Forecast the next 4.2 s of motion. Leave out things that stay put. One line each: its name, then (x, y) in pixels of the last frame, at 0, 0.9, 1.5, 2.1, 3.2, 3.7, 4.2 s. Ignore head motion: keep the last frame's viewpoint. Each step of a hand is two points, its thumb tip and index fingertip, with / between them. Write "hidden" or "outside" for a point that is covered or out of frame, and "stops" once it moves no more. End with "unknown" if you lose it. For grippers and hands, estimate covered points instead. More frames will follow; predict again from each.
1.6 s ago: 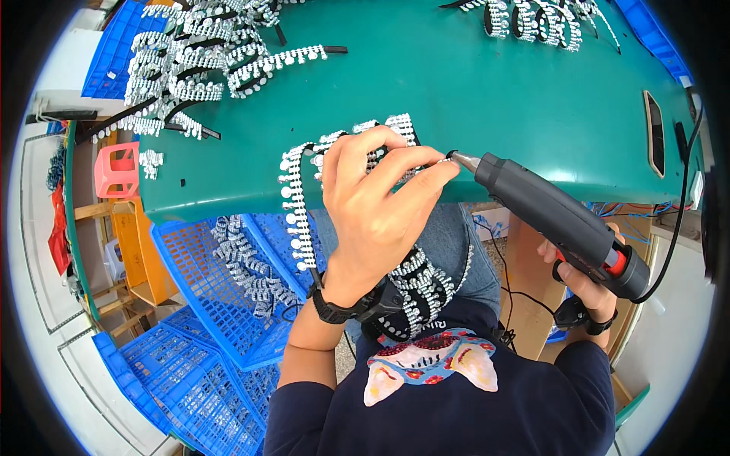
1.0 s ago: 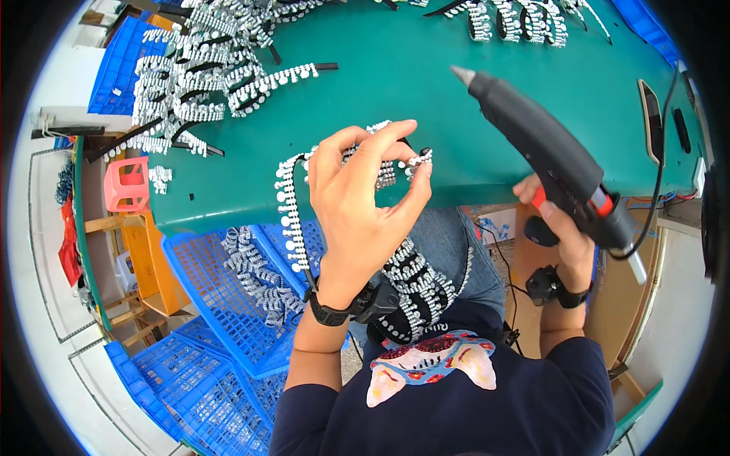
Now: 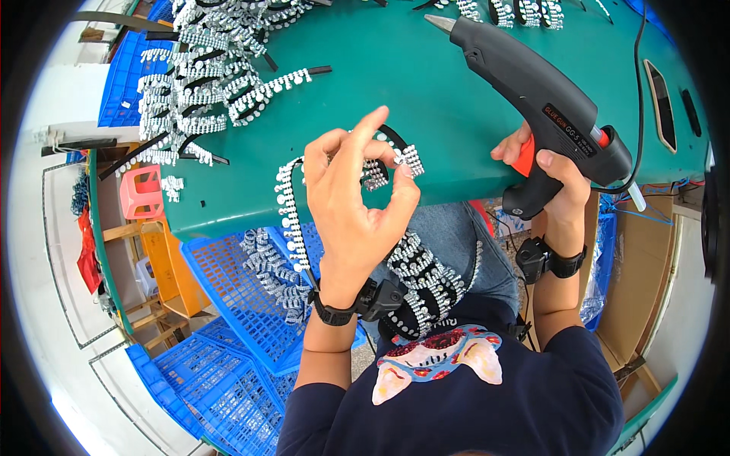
black hot glue gun: (545, 100) (465, 96) (489, 68) (527, 230) (523, 219) stops
coiled black strap with white beads: (365, 160) (323, 134) (349, 133) (402, 90) (409, 81) stops
left hand: (396, 170)/(387, 117) (367, 166)/(350, 165) (322, 218)/(317, 207) (382, 186)/(381, 175) (397, 172)/(395, 161) unknown
right hand: (545, 155)/(519, 108) (470, 163)/(433, 131) (497, 116)/(462, 94) (527, 281)/(515, 244) (524, 265)/(516, 242) (525, 264)/(518, 240) (525, 262)/(523, 243)

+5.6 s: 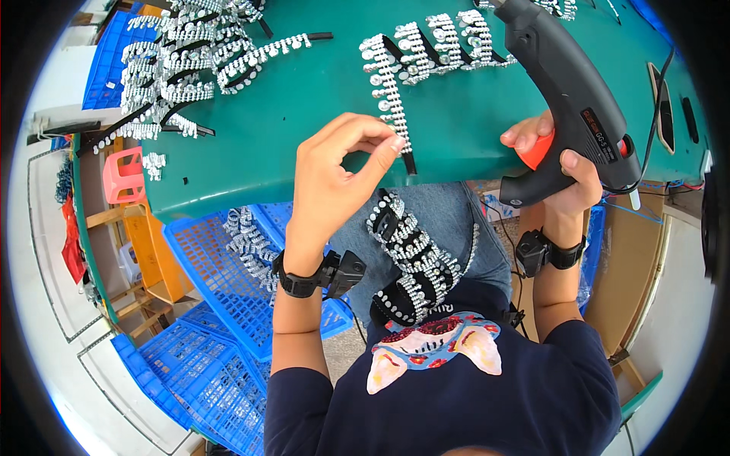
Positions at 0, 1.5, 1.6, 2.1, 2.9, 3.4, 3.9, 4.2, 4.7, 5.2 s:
black hot glue gun: (576, 97) (580, 108) (586, 104) (580, 90) (576, 96) (528, 134) (481, 212) stops
coiled black strap with white beads: (428, 50) (356, 2) (354, 10) stops
coiled black strap with white beads: (405, 239) (405, 239) (405, 239) (404, 248) (305, 110) (320, 109) (322, 105) (319, 109) (320, 111) hidden
left hand: (398, 145)/(391, 138) (325, 49)/(288, 21) (307, 60)/(264, 32) (394, 257)/(388, 235) (270, 182)/(262, 166) (319, 207)/(305, 186) (326, 190)/(319, 184) stops
right hand: (571, 157)/(539, 123) (574, 160)/(543, 132) (583, 155)/(550, 121) (580, 147)/(548, 108) (579, 149)/(547, 117) (542, 211)/(509, 177) (492, 267)/(473, 244) (492, 269)/(471, 238) (495, 268)/(475, 248) (493, 269)/(478, 252)

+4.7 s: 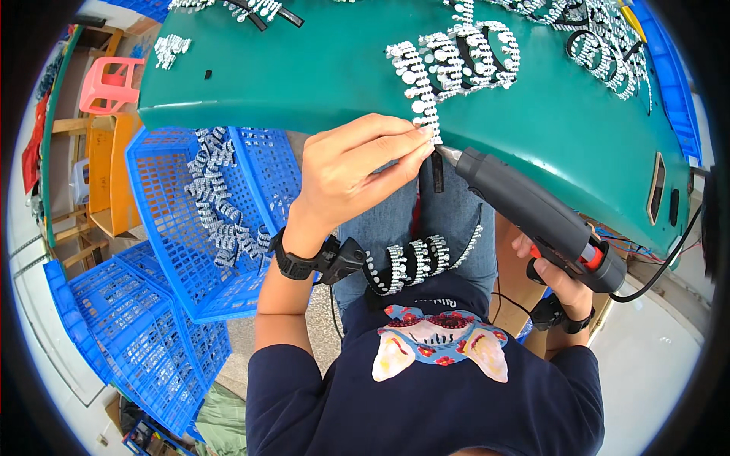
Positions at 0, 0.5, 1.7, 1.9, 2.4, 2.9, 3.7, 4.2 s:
black hot glue gun: (540, 214) (539, 214) (622, 123) (625, 127) (626, 132) (621, 132) stops
coiled black strap with white beads: (451, 63) hidden (447, 66) (453, 64) (452, 65) (467, 46) (467, 85) (419, 49)
right hand: (540, 266)/(529, 244) (540, 266)/(532, 248) (617, 167)/(599, 134) (618, 170)/(600, 135) (615, 172)/(596, 136) (614, 175)/(594, 140) (606, 176)/(586, 144) (610, 172)/(588, 141)

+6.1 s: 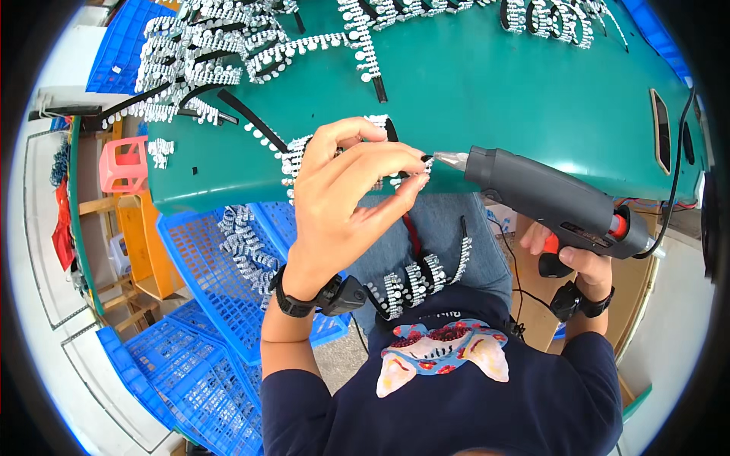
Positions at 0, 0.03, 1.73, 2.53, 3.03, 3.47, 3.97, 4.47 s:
black hot glue gun: (557, 203) (556, 203) (560, 210) (575, 163) (577, 96) (576, 98) stops
coiled black strap with white beads: (348, 148) (348, 149) hidden (361, 167) (363, 167) (367, 165) stops
right hand: (565, 258)/(544, 217) (565, 258)/(544, 217) (579, 263)/(570, 242) (581, 225)/(567, 173) (589, 154)/(558, 138) (587, 154)/(556, 139) (583, 158)/(551, 142) (582, 160)/(549, 141)

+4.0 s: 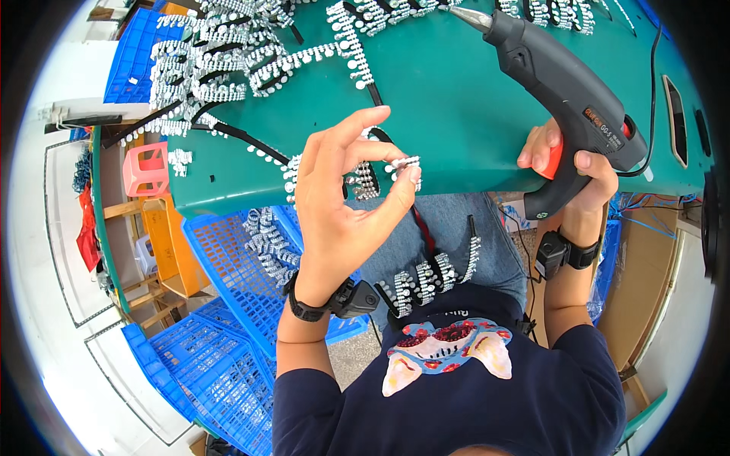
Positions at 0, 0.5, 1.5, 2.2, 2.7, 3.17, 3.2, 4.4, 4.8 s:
black hot glue gun: (570, 91) (569, 91) (567, 88) (567, 89) (568, 89) (568, 91) (568, 91) (568, 117) (548, 181)
left hand: (404, 169)/(380, 113) (401, 174)/(375, 114) (398, 178)/(397, 167) (397, 170)/(397, 160) (397, 168)/(401, 161) (397, 172)/(401, 163) (397, 173)/(401, 163) (393, 176)/(396, 172) (400, 182)/(397, 173)
right hand: (584, 154)/(551, 137) (584, 155)/(550, 137) (582, 152)/(549, 136) (581, 157)/(546, 134) (583, 153)/(548, 135) (582, 159)/(545, 134) (582, 159)/(546, 134) (583, 177)/(551, 157) (569, 232)/(542, 200)

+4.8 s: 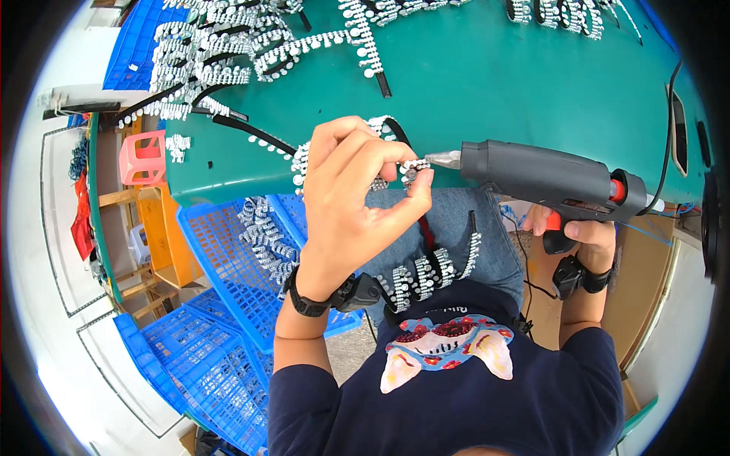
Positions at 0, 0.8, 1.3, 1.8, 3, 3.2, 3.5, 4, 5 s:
black hot glue gun: (553, 179) (560, 168) (553, 167) (555, 166) (552, 164) (552, 161) (568, 145) (578, 93) (574, 90)
coiled black strap with white beads: (367, 165) (366, 163) (367, 164) (366, 163) (368, 166) (368, 165) (369, 165) (332, 153) (188, 8)
left hand: (408, 172)/(406, 162) (410, 175)/(413, 168) (413, 180)/(412, 174) (411, 182)/(410, 177) (407, 172)/(408, 168) (403, 168)/(405, 166) (407, 163)/(392, 126) (366, 192)/(354, 121) outside
right hand: (572, 230)/(547, 198) (580, 221)/(551, 184) (581, 214)/(552, 192) (582, 215)/(551, 195) (581, 216)/(552, 199) (581, 211)/(551, 193) (593, 200)/(559, 185) (602, 134)/(568, 138) (599, 139)/(563, 134)

